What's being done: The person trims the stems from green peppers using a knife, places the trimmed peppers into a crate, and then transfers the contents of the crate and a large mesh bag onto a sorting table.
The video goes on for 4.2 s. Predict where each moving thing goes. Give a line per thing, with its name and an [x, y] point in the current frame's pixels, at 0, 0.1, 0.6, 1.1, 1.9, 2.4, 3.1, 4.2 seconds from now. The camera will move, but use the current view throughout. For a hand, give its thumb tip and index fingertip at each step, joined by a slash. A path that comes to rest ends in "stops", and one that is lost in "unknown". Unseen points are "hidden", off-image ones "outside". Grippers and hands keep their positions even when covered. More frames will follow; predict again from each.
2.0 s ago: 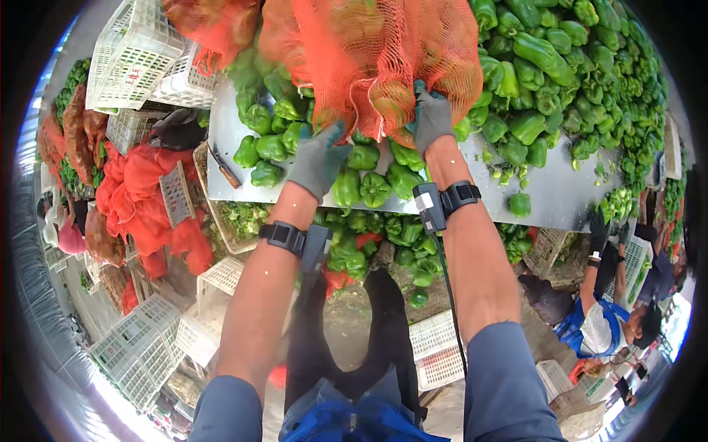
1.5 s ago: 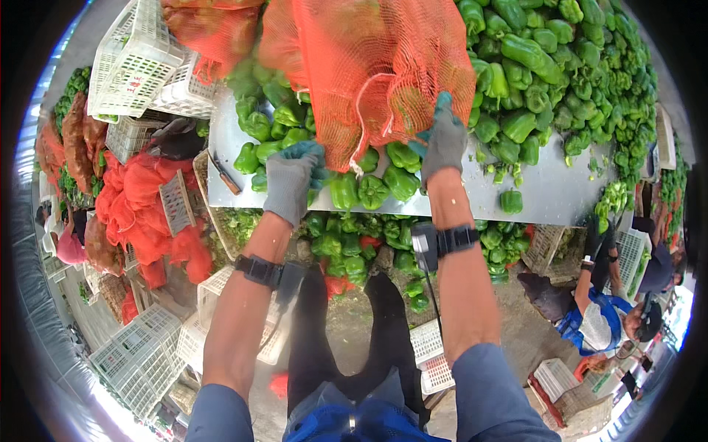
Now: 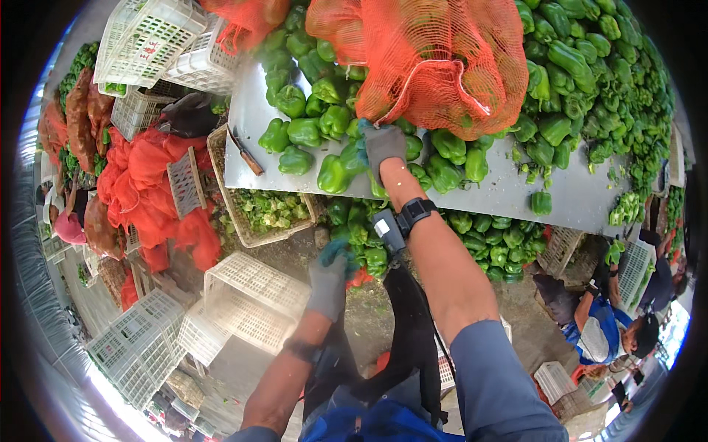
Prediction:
large orange mesh bag: [431, 61] [425, 66] [417, 17] [417, 43] [439, 37] [412, 78] [447, 65] [365, 125]
left hand: [344, 254]/[346, 241] [336, 262]/[339, 248] [341, 251]/[353, 243] [385, 162]/[389, 163] [351, 137]/[351, 161] [384, 252]/[361, 249] [285, 259]/[363, 269] [352, 290]/[350, 291]
right hand: [360, 121]/[364, 130] [360, 127]/[364, 129] [489, 112]/[478, 116] [437, 165]/[423, 184] [445, 158]/[438, 159] [421, 246]/[391, 243] [497, 136]/[476, 131] [455, 90]/[477, 80]

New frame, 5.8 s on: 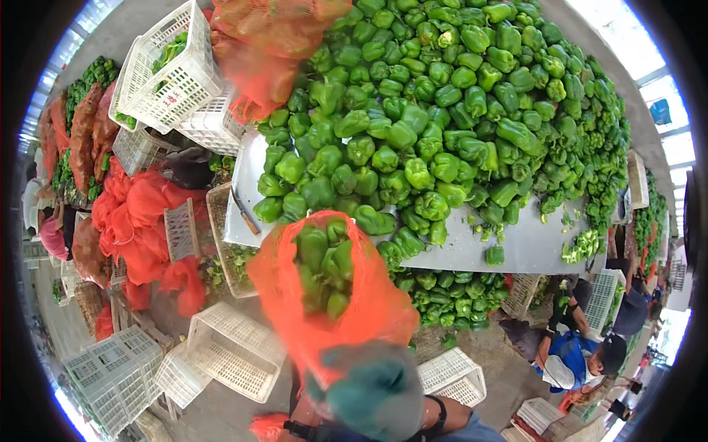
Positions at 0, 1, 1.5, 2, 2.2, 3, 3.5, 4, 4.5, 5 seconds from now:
large orange mesh bag: [332, 290] [373, 189] [459, 89] [556, 46] [498, 167] [320, 398] [392, 435] [311, 408] stops
handful of green peppers: hidden hidden hidden hidden hidden hidden hidden [354, 309] [354, 309] [341, 302]
left hand: [333, 342]/[339, 345] [397, 365]/[387, 365] [345, 367]/[327, 328] [295, 375]/[290, 353] [271, 356]/[300, 334] [314, 417]/[329, 400] [230, 391]/[231, 382] [288, 376]/[289, 364] [316, 286]/[311, 292] [310, 276]/[314, 278]
right hand: [321, 405]/[325, 402] [429, 261]/[374, 264] [482, 35]/[467, 32] unknown

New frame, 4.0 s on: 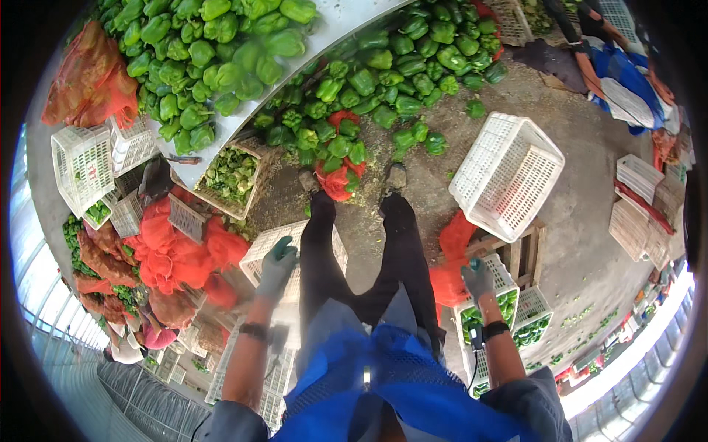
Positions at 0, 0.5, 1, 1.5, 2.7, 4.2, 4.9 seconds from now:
handful of green peppers: [332, 141] [332, 141] [330, 145] [332, 143] [267, 143] hidden hidden
left hand: [292, 251]/[291, 238] [288, 151]/[297, 159] [291, 148]/[301, 147] [312, 155]/[313, 154] [253, 145]/[267, 132] [347, 155]/[342, 148] [359, 151]/[361, 148]
right hand: [462, 269]/[473, 262] [366, 146]/[378, 143] [350, 137]/[354, 123] [369, 135]/[372, 128] [302, 117]/[289, 130] [390, 136]/[391, 139] [377, 135]/[375, 135]

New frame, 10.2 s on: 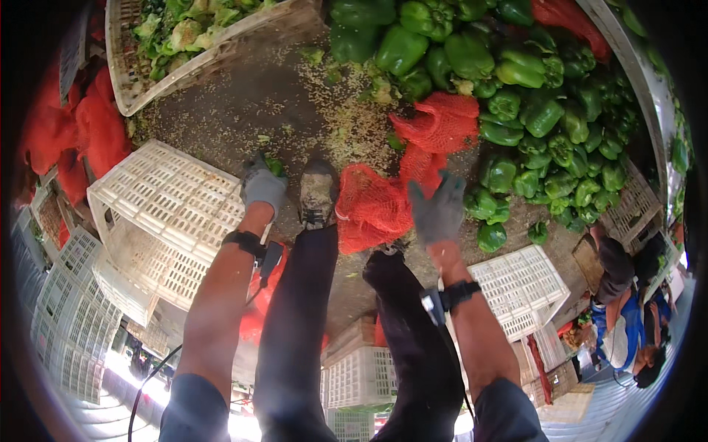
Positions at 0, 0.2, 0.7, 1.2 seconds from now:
single green pepper: [272, 167] [285, 182] [472, 323] hidden
left hand: [285, 178]/[259, 159] [302, 188]/[286, 176] [312, 398]/[325, 311] [238, 427]/[235, 414]
right hand: [412, 187]/[444, 168] [381, 233]/[406, 207] [494, 357]/[458, 268] unknown

